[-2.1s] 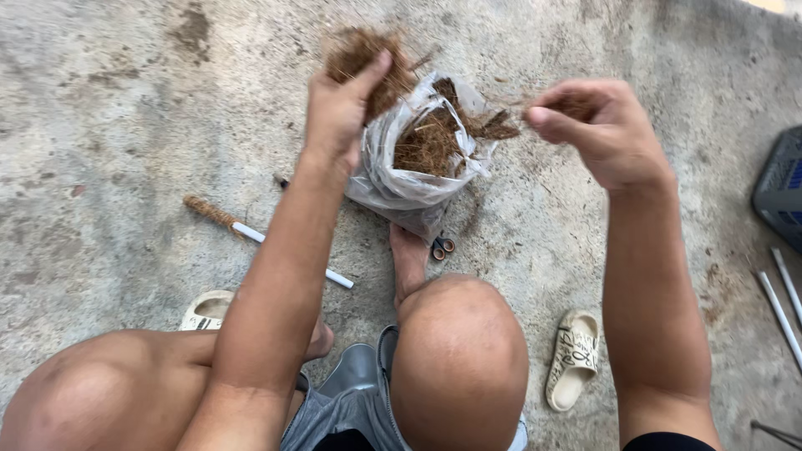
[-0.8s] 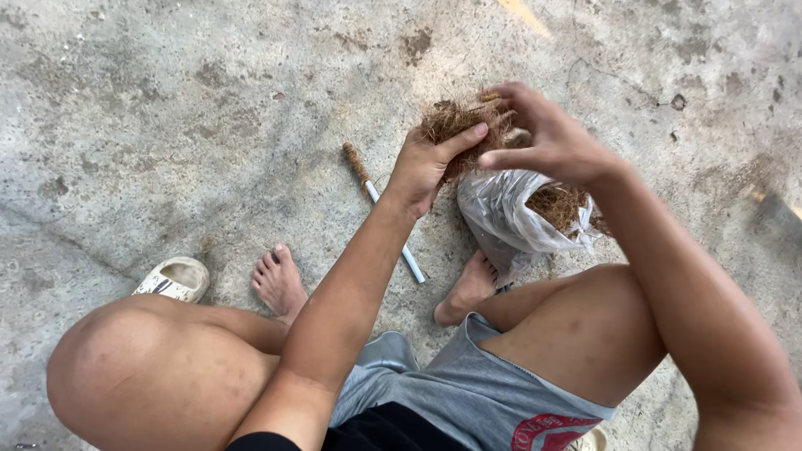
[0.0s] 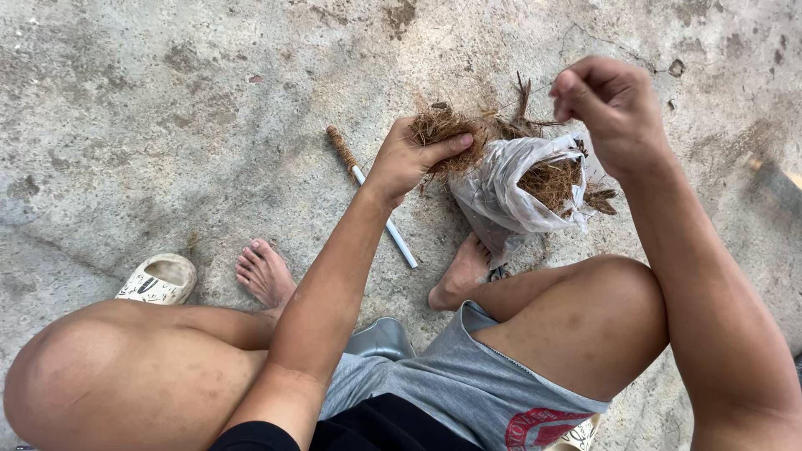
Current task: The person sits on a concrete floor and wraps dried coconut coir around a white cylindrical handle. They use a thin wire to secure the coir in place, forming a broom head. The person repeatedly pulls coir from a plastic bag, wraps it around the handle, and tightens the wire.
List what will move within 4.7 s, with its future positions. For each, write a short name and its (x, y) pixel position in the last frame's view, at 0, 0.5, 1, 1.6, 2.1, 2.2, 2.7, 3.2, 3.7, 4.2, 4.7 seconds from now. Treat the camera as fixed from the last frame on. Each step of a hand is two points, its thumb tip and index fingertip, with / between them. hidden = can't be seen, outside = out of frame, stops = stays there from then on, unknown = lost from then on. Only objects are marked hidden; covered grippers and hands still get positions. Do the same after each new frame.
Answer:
clump of brown coconut coir: (449, 135) (423, 124) (436, 124) (416, 151) (428, 174) (429, 174) (418, 179) (423, 194) (405, 153) (416, 161) (417, 182)
left hand: (468, 143)/(445, 123) (445, 123)/(385, 120) (443, 116)/(437, 111) (410, 134)/(424, 126) (431, 178)/(439, 141) (431, 202)/(440, 140) (427, 166)/(404, 127) (425, 154)/(442, 162) (395, 137)/(400, 167) (403, 148)/(394, 132) (430, 147)/(431, 147)
right hand: (561, 80)/(556, 99) (688, 52)/(726, 22) (443, 129)/(436, 121) (424, 145)/(414, 138) (435, 156)/(426, 156) (434, 157)/(426, 157) (420, 171)/(413, 167) (415, 185)/(408, 181) (425, 161)/(421, 143) (420, 161)/(412, 152) (419, 171)/(408, 166)

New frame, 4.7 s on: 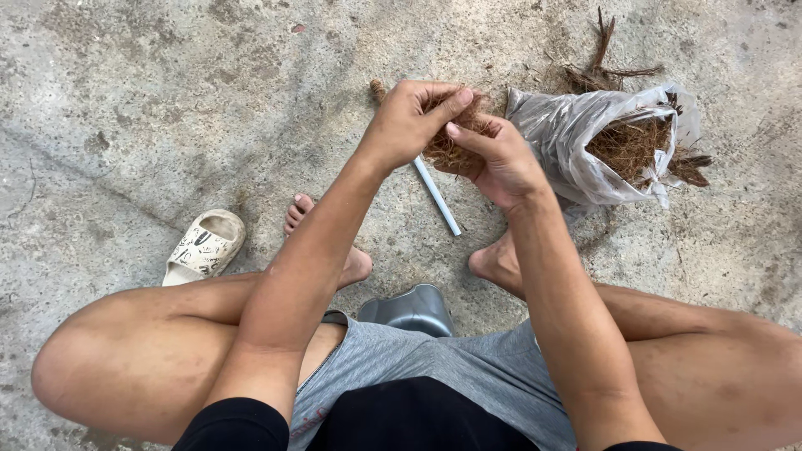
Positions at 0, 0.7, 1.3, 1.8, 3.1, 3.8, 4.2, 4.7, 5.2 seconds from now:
clump of brown coconut coir: (454, 140) (451, 146) (445, 160) (440, 160) (468, 158) (456, 151) (459, 158) (412, 130) (372, 137)
left hand: (471, 99)/(474, 98) (343, 19)/(389, 37) (449, 124)/(436, 125) (346, 30)/outside (462, 166)/(478, 88) (446, 124)/(461, 146) (457, 151)/(471, 150) (407, 121)/(415, 116) (370, 129)/(371, 119)
right hand: (456, 128)/(444, 120) (442, 139)/(436, 135) (435, 147)/(429, 144) (430, 157)/(425, 153) (461, 143)/(450, 139) (444, 137)/(447, 114) (459, 146)/(453, 131) (667, 144)/(662, 122) (570, 294)/(566, 290)

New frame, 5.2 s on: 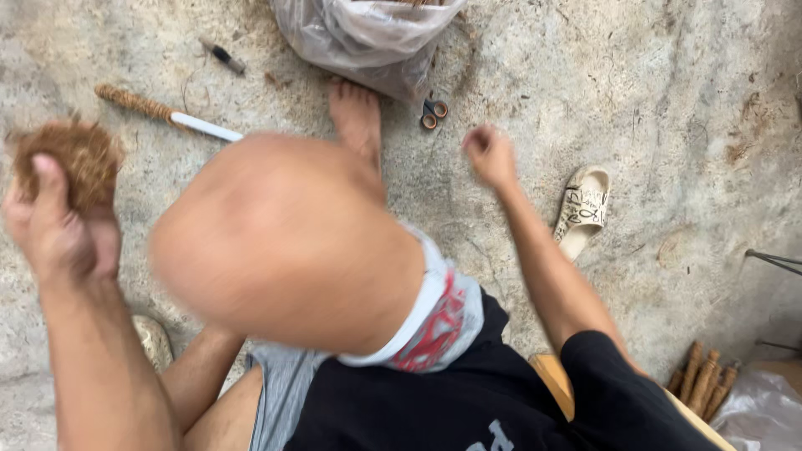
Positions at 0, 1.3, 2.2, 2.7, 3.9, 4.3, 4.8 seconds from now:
clump of brown coconut coir: (69, 160) (163, 181) (70, 112) (22, 122) (37, 139) outside outside
white pipe partly wrapped in coir: (207, 128) (207, 128) (70, 91) (17, 104) (14, 118) outside outside
small spool of thin black wire: (223, 56) (136, 52) outside outside outside outside outside
left hand: (43, 158)/(48, 138) (143, 186)/(149, 193) (56, 123)/(54, 92) (17, 135)/(12, 93) outside/(2, 102) outside outside/(6, 154)
right hand: (470, 142)/(464, 141) (144, 72)/(155, 57) outside outside outside outside outside

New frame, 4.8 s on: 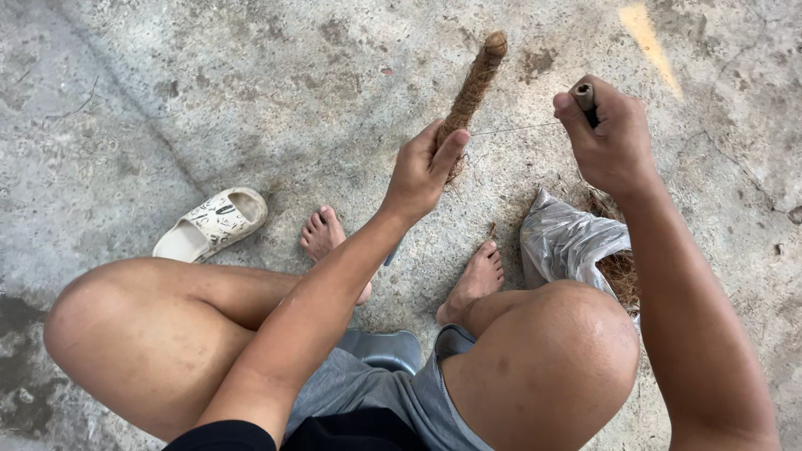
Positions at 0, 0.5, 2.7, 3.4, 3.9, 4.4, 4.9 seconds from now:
white pipe partly wrapped in coir: (445, 144) (426, 126) (476, 221) (397, 136) (396, 148) (397, 155) (400, 158)
small spool of thin black wire: (586, 103) (582, 128) (560, 70) (487, 193) (474, 197) (498, 192) (499, 184)
left hand: (457, 140)/(453, 164) (468, 126)/(447, 136) (501, 250)/(474, 249) (429, 127)/(417, 145) (430, 147)/(411, 162) (431, 150)/(416, 167) (430, 155)/(414, 173)
right hand: (554, 98)/(571, 128) (551, 132)/(567, 156) (518, 93)/(553, 116) (465, 177)/(487, 210) (451, 186)/(474, 214) (478, 178)/(499, 209) (483, 173)/(502, 200)

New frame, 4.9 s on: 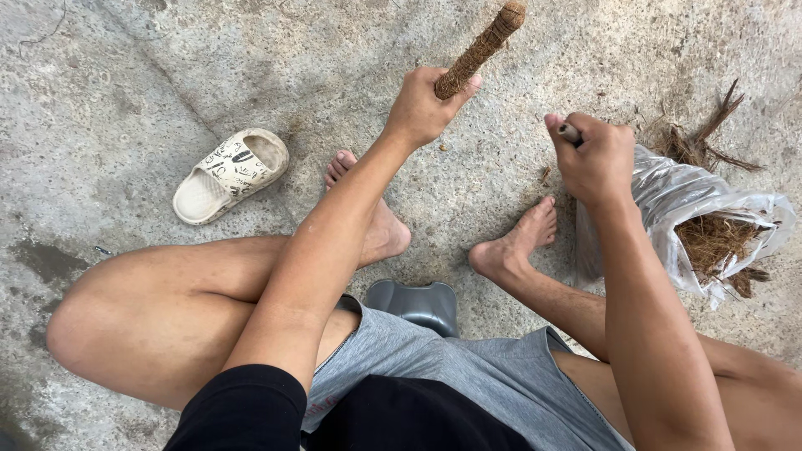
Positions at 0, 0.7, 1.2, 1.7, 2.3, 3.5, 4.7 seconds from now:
white pipe partly wrapped in coir: (439, 93) (461, 135) (497, 196) (456, 130) (453, 124) (447, 111) (495, 211)
small spool of thin black wire: (570, 133) (419, 161) (584, 86) (545, 157) (555, 142) (544, 149) (552, 147)
left hand: (479, 89)/(455, 112) (498, 138)/(488, 144) (530, 216)/(509, 207) (494, 135)/(469, 151) (493, 128)/(471, 129) (486, 103)/(473, 117) (537, 233)/(523, 210)
right hand: (549, 118)/(570, 154) (440, 162)/(442, 157) (556, 107)/(587, 123) (517, 148)/(533, 177) (527, 125)/(543, 168) (518, 128)/(537, 175) (530, 150)/(554, 151)

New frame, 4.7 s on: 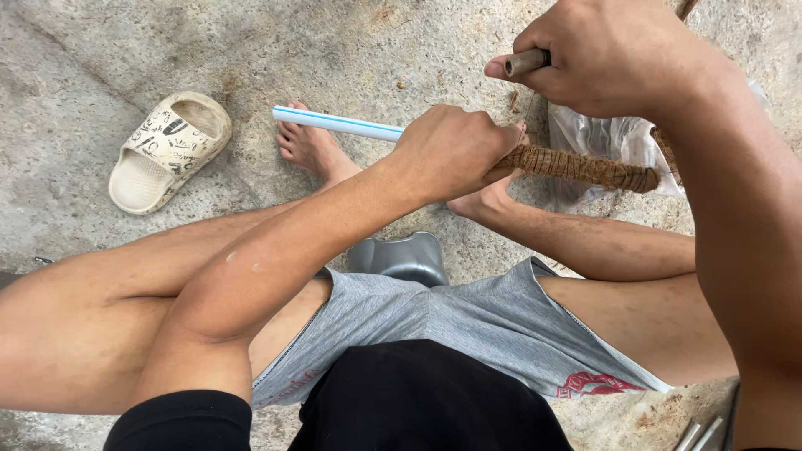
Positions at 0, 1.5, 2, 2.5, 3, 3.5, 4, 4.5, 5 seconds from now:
white pipe partly wrapped in coir: (470, 148) (374, 20) (384, 16) (398, 24) (437, 65) (458, 124) (440, 79) (414, 49) (395, 29)
small spool of thin black wire: (529, 61) (496, 29) (461, 77) (502, 70) (452, 107) (522, 28) (520, 55) (516, 34) (531, 44)
left hand: (518, 167)/(501, 142) outside/(406, 29) outside/(403, 34) (424, 8)/(409, 49) (471, 62)/(451, 70) (509, 148)/(486, 132) (474, 82)/(444, 98) (452, 46)/(434, 69) (435, 17)/(413, 54)
right hand: (504, 68)/(532, 66) outside/(465, 56) (433, 53)/(459, 104) (472, 43)/(479, 99) (444, 74)/(490, 108) (484, 38)/(542, 60) (483, 55)/(502, 82) (484, 10)/(494, 65) (504, 16)/(504, 73)

